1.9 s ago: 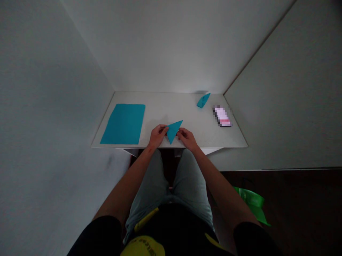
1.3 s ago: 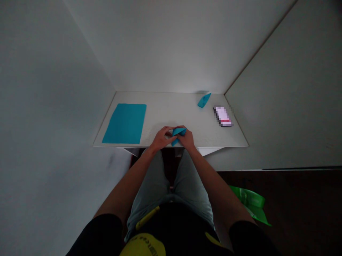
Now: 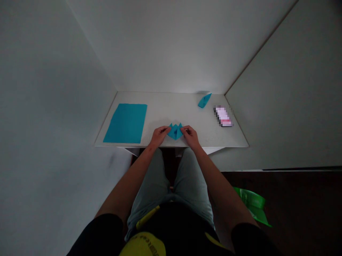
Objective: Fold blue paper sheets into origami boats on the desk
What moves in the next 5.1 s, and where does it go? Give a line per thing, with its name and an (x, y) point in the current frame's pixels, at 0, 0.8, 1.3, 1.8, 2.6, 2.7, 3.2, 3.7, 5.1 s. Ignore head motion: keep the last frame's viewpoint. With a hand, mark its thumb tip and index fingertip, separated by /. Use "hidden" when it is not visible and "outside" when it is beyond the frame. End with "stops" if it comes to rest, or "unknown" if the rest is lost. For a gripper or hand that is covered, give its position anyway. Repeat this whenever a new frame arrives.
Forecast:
blue folded paper boat: (176, 132) (175, 130) (173, 129) (171, 134) (212, 103) stops
blue origami paper sheet: (127, 123) (127, 123) (127, 123) (127, 123) (127, 123) (127, 123) (126, 122) (152, 129) (173, 103)
left hand: (171, 128)/(170, 130) (173, 131)/(170, 133) (159, 122)/(160, 128) (157, 120)/(161, 126) (164, 123)/(167, 126) (165, 123)/(167, 126) (145, 141)/(138, 130) (148, 144)/(155, 143) (159, 100)/(158, 101)
right hand: (181, 128)/(182, 130) (178, 132)/(181, 134) (188, 126)/(184, 139) (181, 142)/(180, 139) (209, 114)/(208, 108) (206, 115)/(206, 108) (194, 124)/(193, 123) (176, 143)/(177, 127) (186, 100)/(185, 103)

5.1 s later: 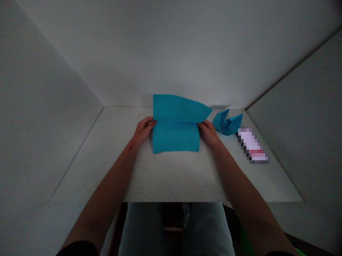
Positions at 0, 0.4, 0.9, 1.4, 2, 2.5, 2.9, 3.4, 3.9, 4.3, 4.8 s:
blue origami paper sheet: (177, 124) (172, 134) (174, 136) (170, 136) (174, 136) (174, 137) (174, 136) (175, 134) (175, 134) (174, 134) (178, 127)
left hand: (157, 122)/(156, 122) (159, 124)/(155, 122) (168, 133)/(165, 122) (162, 125)/(155, 117) (173, 149)/(173, 136) (166, 136)/(169, 133) (168, 140)/(162, 130) (165, 137)/(161, 131) (166, 140)/(162, 133) (166, 144)/(161, 130) (169, 132)/(165, 124)
right hand: (196, 121)/(194, 122) (189, 126)/(190, 122) (191, 123)/(190, 118) (180, 138)/(177, 136) (181, 135)/(179, 134) (184, 137)/(179, 133) (183, 137)/(185, 130) (184, 135)/(184, 127) (187, 134)/(191, 128) (187, 132)/(192, 133) (191, 124)/(193, 118)

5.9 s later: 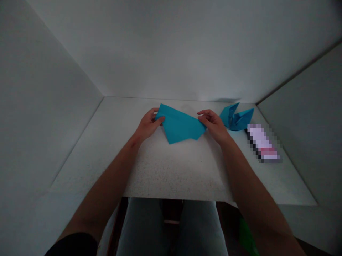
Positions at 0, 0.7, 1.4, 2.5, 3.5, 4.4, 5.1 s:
blue origami paper sheet: (180, 125) (179, 119) (186, 118) (177, 120) (179, 111) (179, 113) (186, 118)
left hand: (166, 118)/(163, 112) (165, 116)/(156, 111) (166, 119)/(167, 112) (163, 117)/(162, 113) (162, 114)/(159, 115) (165, 118)/(161, 118) (169, 127)/(166, 128)
right hand: (198, 116)/(198, 114) (196, 120)/(198, 112) (206, 112)/(202, 112) (195, 120)/(197, 109) (197, 119)/(198, 118) (194, 119)/(196, 115) (199, 115)/(201, 115)

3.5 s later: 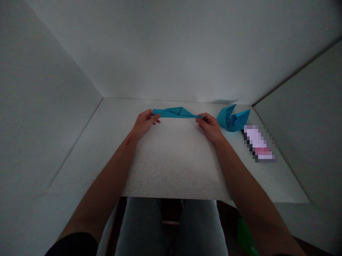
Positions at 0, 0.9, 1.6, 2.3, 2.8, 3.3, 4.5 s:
blue origami paper sheet: (177, 112) (178, 114) (184, 119) (181, 123) (176, 127) (178, 131) (182, 125)
left hand: (161, 115)/(158, 116) (164, 119)/(160, 119) (168, 127)/(165, 128) (167, 133)/(172, 119) (169, 130)/(170, 126) (170, 129)/(170, 125) (172, 128)/(174, 120)
right hand: (195, 120)/(197, 119) (193, 120)/(194, 116) (197, 116)/(199, 116) (189, 123)/(190, 114) (184, 132)/(179, 129) (187, 128)/(185, 126) (191, 121)/(194, 122)

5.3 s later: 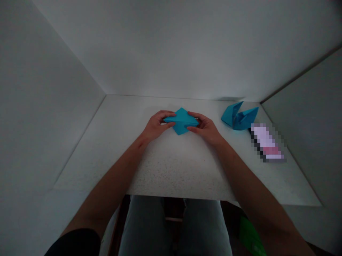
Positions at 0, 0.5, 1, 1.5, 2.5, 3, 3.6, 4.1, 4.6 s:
blue origami paper sheet: (181, 121) (184, 131) (182, 131) (178, 120) hidden hidden (200, 123) (193, 120) (190, 118)
left hand: (175, 123)/(175, 116) (182, 129)/(185, 120) (182, 129)/(188, 123) (182, 128)/(182, 118) (240, 245)/(220, 201) outside/(268, 252) outside (194, 132)/(193, 118) (190, 125)/(190, 116)
right hand: (187, 129)/(187, 114) (189, 124)/(194, 128) (189, 119)/(191, 120) (179, 125)/(185, 111) unknown

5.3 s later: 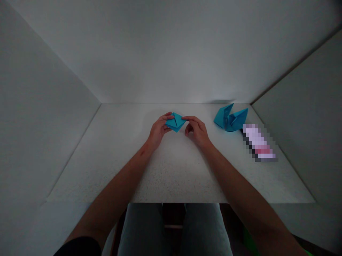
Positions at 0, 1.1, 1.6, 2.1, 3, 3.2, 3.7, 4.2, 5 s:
blue folded paper boat: (237, 120) (237, 120) (237, 120) (237, 120) (237, 120) (237, 120) (238, 120) (164, 119) (177, 132)
blue origami paper sheet: (175, 122) (176, 115) (178, 122) (172, 122) (203, 115) (208, 114) stops
left hand: (168, 118)/(173, 118) (160, 115)/(159, 119) (173, 122)/(169, 122) (150, 110)/(156, 113) (152, 112)/(153, 112) (154, 114)/(155, 113) (162, 117)/(161, 116) (157, 115)/(160, 112) (174, 125)/(174, 117)
right hand: (188, 119)/(182, 120) (192, 114)/(193, 120) (183, 122)/(190, 123) (189, 119)/(185, 124) (203, 125)/(202, 125) (205, 123)/(208, 121) (233, 130)/(233, 129) (171, 138)/(168, 137) (177, 120)/(178, 121)

